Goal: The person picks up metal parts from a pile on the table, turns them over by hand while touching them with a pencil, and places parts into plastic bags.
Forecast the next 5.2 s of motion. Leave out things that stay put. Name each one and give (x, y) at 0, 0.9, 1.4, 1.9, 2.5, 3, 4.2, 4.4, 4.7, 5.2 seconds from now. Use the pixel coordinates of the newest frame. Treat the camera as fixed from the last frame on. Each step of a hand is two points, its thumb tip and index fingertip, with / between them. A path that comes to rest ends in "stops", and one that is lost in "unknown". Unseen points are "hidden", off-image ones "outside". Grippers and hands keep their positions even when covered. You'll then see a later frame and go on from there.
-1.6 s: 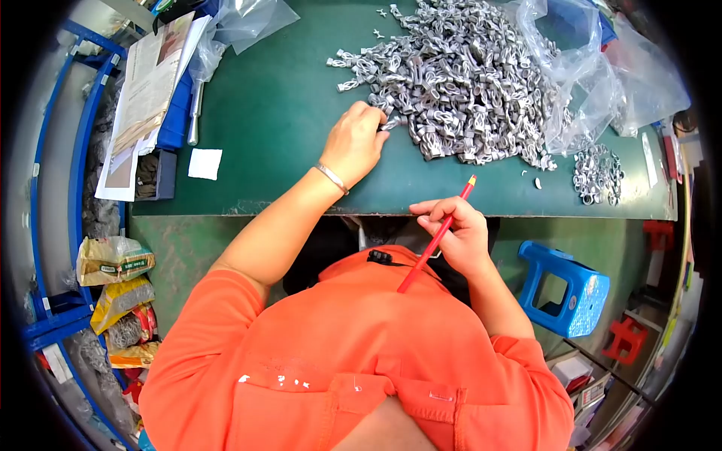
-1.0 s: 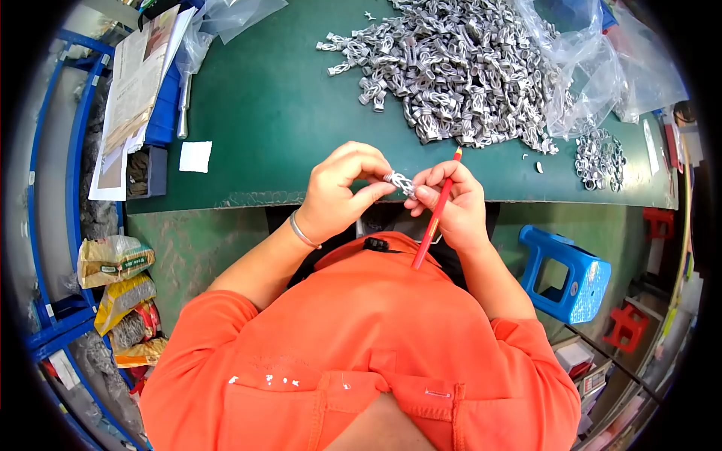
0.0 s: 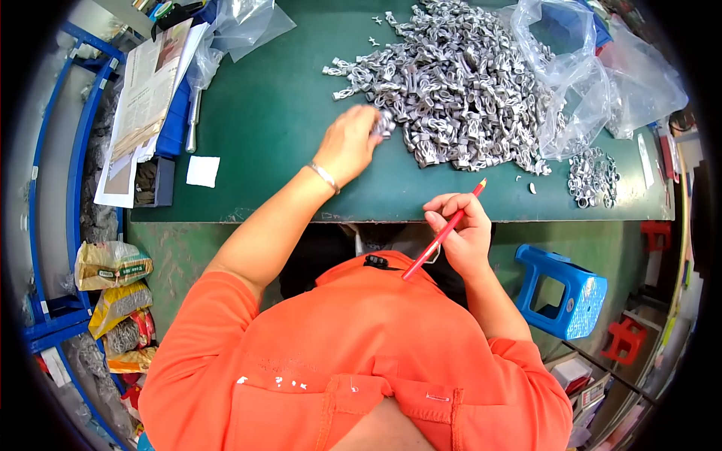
red pencil: (444, 230) (432, 220) (432, 239) (439, 213) (443, 227) (437, 238) (465, 210) (481, 222) (489, 216) (517, 144)
small silver metal part: (385, 122) (407, 201) hidden hidden hidden hidden hidden hidden hidden hidden
small silver metal part: hidden (386, 134) (386, 134) (395, 177) (409, 207) hidden hidden hidden hidden hidden
small silver metal part: hidden hidden hidden (389, 142) (389, 142) (386, 139) (393, 168) (381, 99) hidden hidden
left hand: (378, 134)/(376, 118) (391, 212)/(396, 192) (378, 144)/(381, 131) (381, 182)/(382, 174) (395, 212)/(397, 203) (383, 151)/(380, 138) (373, 166)/(380, 166) (364, 99)/(372, 101) outside (466, 13)/(461, 11)
right hand: (428, 216)/(445, 213) (418, 206)/(436, 195) (409, 236)/(429, 226) (425, 195)/(434, 186) (413, 216)/(442, 205) (412, 233)/(434, 222) (457, 182)/(468, 166) (479, 191)/(489, 161) (487, 184)/(489, 168) (505, 121)/(525, 98)

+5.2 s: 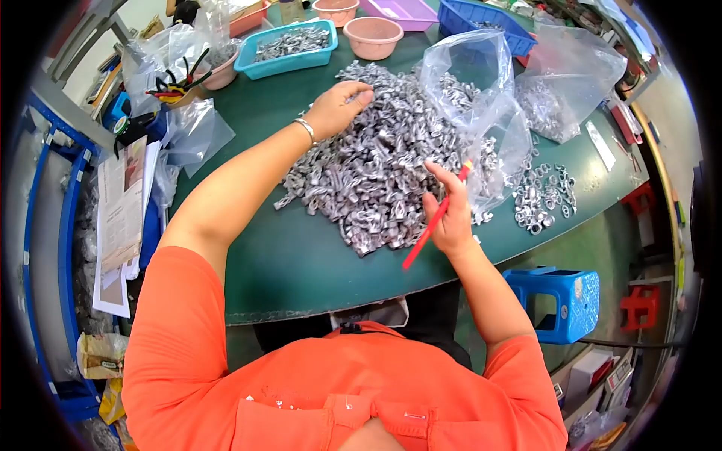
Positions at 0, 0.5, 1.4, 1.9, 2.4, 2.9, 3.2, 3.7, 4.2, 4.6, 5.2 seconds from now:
red pencil: (438, 215) (445, 150) (356, 166) (467, 165) (517, 126) (485, 244) (516, 230) (438, 207) (324, 169) (381, 277) (501, 234)
large pile of silver metal parts: (384, 163) (385, 177) (353, 195) (352, 193) (352, 193) (352, 193) (352, 193) (348, 196) (333, 208) (326, 192) (325, 180)
smaller clear plastic bag of metal parts: (496, 163) (496, 163) (496, 163) (493, 134) (501, 143) (506, 153) stops
left hand: (371, 96)/(369, 91) (424, 89)/(421, 90) (352, 117)/(361, 119) (296, 139)/(300, 134) (294, 134)/(295, 131) (294, 132)/(293, 128) (294, 132)/(293, 129) (295, 133)/(294, 129) (300, 130)/(299, 127) (341, 302)/(332, 228) (216, 214)/(209, 198)
right hand: (423, 196)/(436, 170) (435, 128)/(439, 114) (336, 163)/(360, 131) (453, 151)/(476, 138) (516, 102)/(532, 98) (484, 227)/(490, 224) (524, 213)/(526, 211) (441, 182)/(457, 180) (321, 141)/(330, 131) (367, 304)/(360, 249) (472, 170)/(474, 171)

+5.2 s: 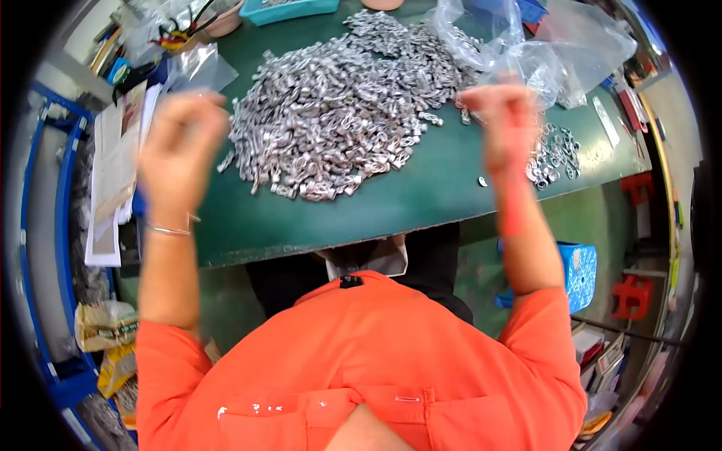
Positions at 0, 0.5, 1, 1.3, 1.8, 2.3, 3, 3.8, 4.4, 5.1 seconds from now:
red pencil: (513, 158) hidden hidden hidden hidden hidden hidden hidden (398, 53) (395, 45)
large pile of silver metal parts: (333, 113) (333, 113) (333, 113) (333, 113) (333, 113) (333, 113) (333, 113) (333, 113) (333, 113) (345, 121)
left hand: (217, 121)/(210, 104) (121, 104)/(124, 86) (141, 123)/(143, 106) (141, 124)/(144, 107) (150, 129)/(154, 111) (153, 129)/(158, 111) (149, 120)/(157, 100) (78, 122)/(85, 94) outside (378, 13)/(382, 24)

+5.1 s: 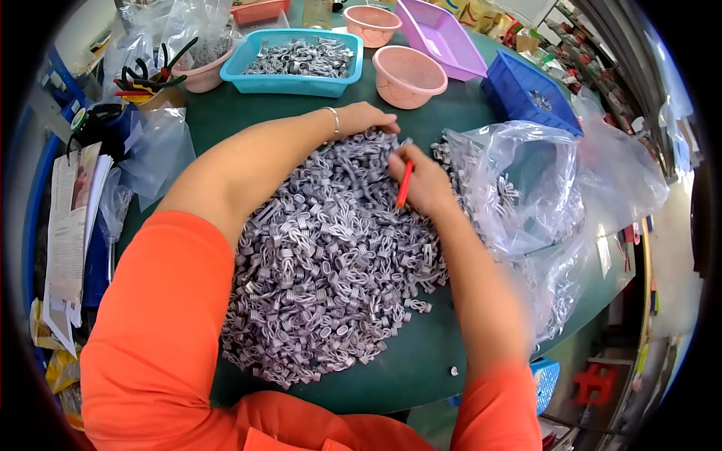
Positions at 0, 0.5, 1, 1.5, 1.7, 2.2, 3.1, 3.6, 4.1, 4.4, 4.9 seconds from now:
red pencil: (405, 184) (489, 228) (553, 153) (577, 150) (481, 184) (425, 230) (553, 256) (580, 257) (467, 315) (448, 317) (421, 305)
large pile of silver metal parts: (322, 259) (305, 277) (329, 277) (362, 269) (349, 270) (331, 281) (321, 301) (335, 304) (335, 296) (325, 295) (310, 284)
wide-mouthed clear plastic bag of metal parts: (513, 186) (512, 179) (523, 172) (521, 163) stops
smaller clear plastic bag of metal parts: (553, 288) (553, 288) (553, 288) (553, 288) (553, 288) (553, 288) (517, 278) (541, 275) (563, 281) stops
left hand: (394, 120)/(396, 132) (377, 214)/(373, 215) (441, 163)/(440, 166) (466, 176)/(472, 163) (439, 186)/(452, 195) (447, 182)/(429, 200) (327, 303)/(328, 297) (460, 239)/(475, 221) (454, 265)/(452, 261) (443, 270)/(439, 269) (431, 258)/(421, 261)
right hand: (391, 158)/(398, 161) (484, 198)/(519, 194) (574, 139)/(578, 144) (593, 124)/(603, 121) (492, 163)/(495, 169) (433, 203)/(436, 207) (560, 251)/(570, 255) (597, 245)/(604, 256) (469, 293)/(486, 283) (456, 290)/(469, 283) (430, 270)/(435, 266)

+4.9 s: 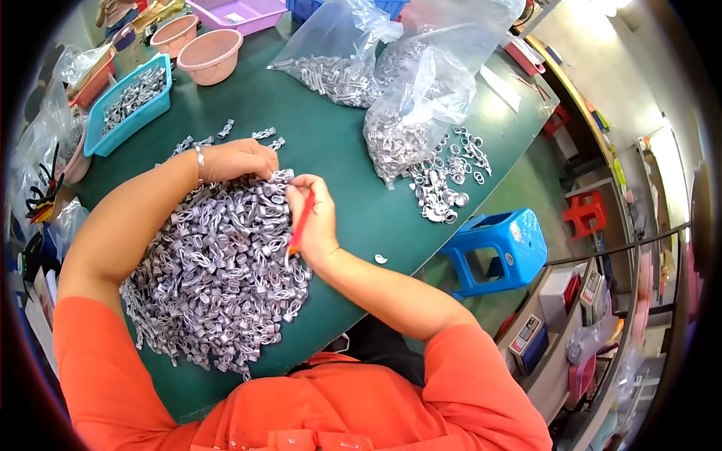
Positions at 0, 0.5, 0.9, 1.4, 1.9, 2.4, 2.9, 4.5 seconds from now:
red pencil: (301, 223) (193, 255) (289, 146) (239, 180) (213, 143) (288, 57) (371, 10) (482, 50)
wide-mouthed clear plastic bag of metal parts: (338, 56) (338, 56) (338, 56) (338, 56) (278, 72) (263, 122) (308, 88) (274, 91)
left hand: (268, 176)/(268, 186) (158, 207)/(167, 212) (154, 262)/(141, 236) stops
right hand: (286, 188)/(290, 183) (195, 217)/(183, 194) (291, 117)/(296, 112) (196, 141)/(199, 134) (212, 92)/(213, 86) (271, 65)/(312, 66) (370, 12)/(378, 12) (455, 25)/(474, 32)

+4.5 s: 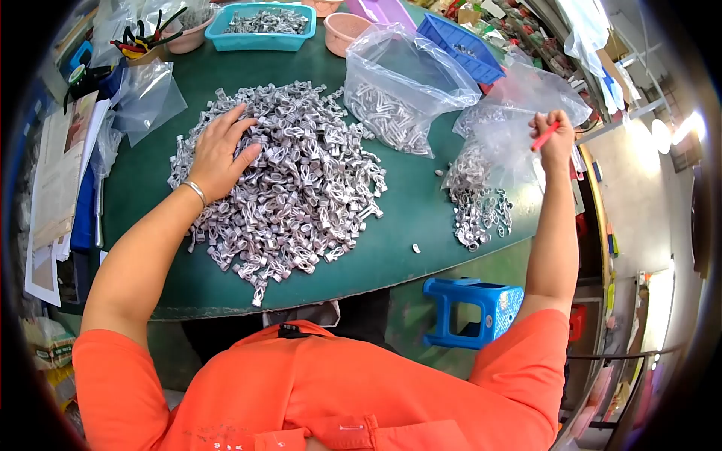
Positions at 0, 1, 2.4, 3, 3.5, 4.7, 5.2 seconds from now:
red pencil: (546, 135) (498, 170) (462, 255) (398, 315) (313, 297) (318, 297) (325, 307)
smaller clear plastic bag of metal parts: (491, 158) (463, 165) (445, 203) (443, 185) stops
white woven sack: (302, 315) (302, 315) (302, 315) (302, 315) (282, 311) (319, 289) (294, 323)
right hand: (537, 112)/(546, 122) (496, 133)/(505, 136) (452, 230)/(462, 225) (365, 273)/(358, 269) (310, 276)/(322, 275) (322, 284)/(325, 284) (323, 286)/(333, 287)

